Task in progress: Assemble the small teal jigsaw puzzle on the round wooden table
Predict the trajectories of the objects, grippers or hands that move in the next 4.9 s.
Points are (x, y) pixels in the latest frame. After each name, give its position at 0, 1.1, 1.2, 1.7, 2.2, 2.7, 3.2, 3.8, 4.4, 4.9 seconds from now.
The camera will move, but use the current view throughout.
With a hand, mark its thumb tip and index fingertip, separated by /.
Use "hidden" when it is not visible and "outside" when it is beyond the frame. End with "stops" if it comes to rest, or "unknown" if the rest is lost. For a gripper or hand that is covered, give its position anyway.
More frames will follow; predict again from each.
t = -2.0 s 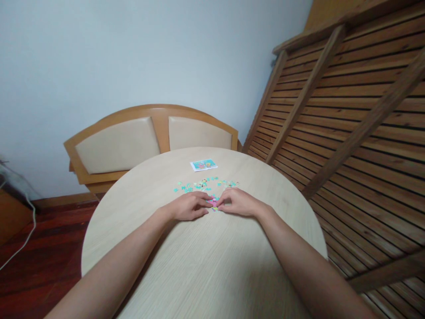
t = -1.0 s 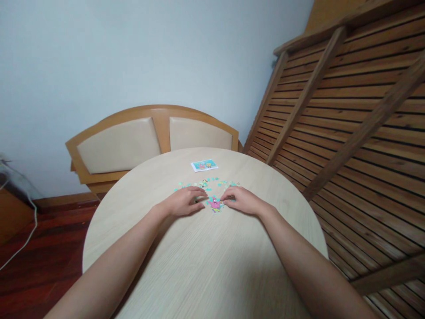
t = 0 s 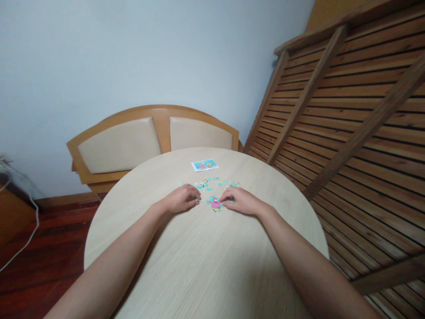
left hand: (199, 202)/(201, 202) (205, 196)/(207, 187) (206, 196)/(209, 188) (187, 184)/(187, 180) (187, 189)/(189, 183) (193, 194)/(195, 187) (199, 198)/(199, 187) (201, 200)/(206, 192) (196, 197)/(200, 189) (197, 197)/(199, 188)
right hand: (223, 204)/(218, 205) (215, 204)/(216, 204) (214, 203)/(216, 203) (215, 200)/(210, 192) (226, 195)/(228, 185) (240, 189)/(236, 183) (225, 197)/(222, 188) (227, 195)/(227, 186) (227, 196)/(224, 189) (234, 192)/(234, 185)

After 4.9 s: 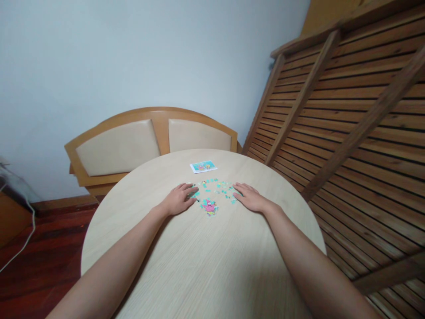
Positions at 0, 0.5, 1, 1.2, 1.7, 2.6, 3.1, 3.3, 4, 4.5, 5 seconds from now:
small teal and white puzzle piece: hidden hidden hidden hidden hidden (183, 196) (183, 196) (184, 197) (188, 200) (191, 202) (194, 203)
left hand: (196, 199)/(198, 190) (196, 196)/(194, 187) (198, 201)/(200, 198) (194, 200)/(198, 198) (181, 191)/(186, 189) (182, 197)/(184, 197) (183, 198)/(185, 197) (182, 201)/(185, 198) (185, 202)/(191, 200) (189, 202)/(193, 202) (192, 205)/(196, 203)
right hand: (233, 194)/(233, 186) (233, 194)/(231, 186) (222, 202)/(218, 192) (220, 206)/(216, 195) (221, 205)/(218, 194) (217, 209)/(212, 201) stops

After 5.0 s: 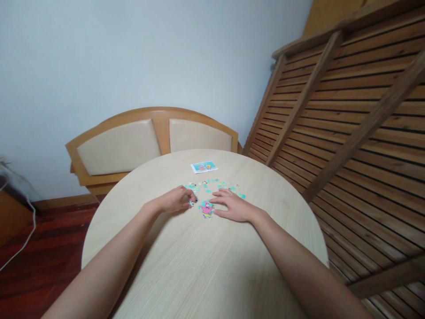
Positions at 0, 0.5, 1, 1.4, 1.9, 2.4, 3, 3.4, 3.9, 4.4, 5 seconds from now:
small teal and white puzzle piece: (193, 204) (210, 198) (213, 203) (212, 205) (211, 205) (212, 204) (210, 206) (210, 206) hidden hidden hidden
left hand: (190, 206)/(194, 204) (211, 201)/(210, 203) (210, 213)/(211, 209) (212, 216)/(212, 210) (212, 216)/(210, 207) (211, 216)/(211, 207) (210, 217)/(207, 215) (208, 214)/(205, 216) (191, 193)/(194, 189) (193, 198)/(196, 193) (198, 202)/(201, 199)
right hand: (215, 213)/(209, 203) (211, 202)/(210, 202) (215, 203)/(213, 204) (214, 204)/(212, 204) (212, 204)/(211, 205) (216, 202)/(211, 204) (213, 206)/(211, 206) stops

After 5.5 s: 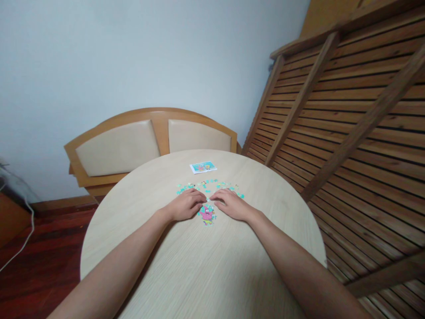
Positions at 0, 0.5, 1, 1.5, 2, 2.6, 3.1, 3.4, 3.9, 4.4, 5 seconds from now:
small dark-marked puzzle piece: (205, 204) (212, 204) (215, 205) (216, 205) (215, 204) (213, 203) (214, 202) hidden hidden hidden hidden
small teal puzzle piece: hidden hidden hidden hidden hidden hidden hidden hidden (220, 191) (217, 200) (214, 204)
left hand: (203, 205)/(208, 205) (209, 214)/(213, 207) (209, 216)/(213, 209) stops
right hand: (215, 203)/(209, 201) (216, 203)/(212, 201) (218, 205)/(217, 204) (218, 206)/(218, 203) (216, 204)/(216, 204) (215, 203)/(212, 203) (216, 200)/(212, 201) (228, 188)/(224, 187) (224, 193)/(219, 191) (220, 202)/(217, 203) (217, 205)/(212, 203)

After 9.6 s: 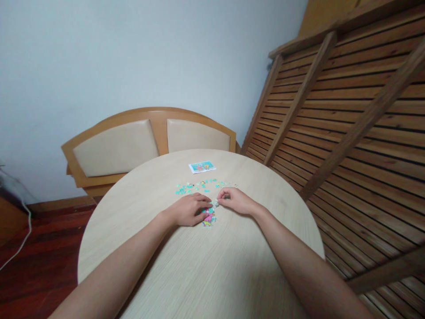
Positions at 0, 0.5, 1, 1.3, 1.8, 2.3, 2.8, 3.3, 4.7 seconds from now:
partly assembled pink and teal puzzle section: (209, 217) (209, 217) (208, 217) (206, 206) (206, 207) (206, 207) (206, 206) (206, 207) (207, 216)
small teal puzzle piece: (217, 203) (211, 200) (215, 205) (213, 209) (212, 209) (212, 209) (212, 210) (212, 210) hidden
left hand: (207, 215)/(214, 209) (209, 200)/(210, 204) (210, 218)/(215, 211) (208, 208)/(210, 203) (206, 212)/(209, 203) (207, 212)/(209, 203) (207, 212)/(209, 203) (206, 212)/(209, 203) (206, 222)/(213, 211)
right hand: (217, 201)/(216, 201) (213, 203)/(213, 201) (216, 206)/(212, 206) (215, 212)/(213, 209) (214, 212)/(212, 210) (217, 211)/(212, 209) (218, 213)/(211, 209) (216, 214)/(211, 208) (233, 195)/(230, 195)

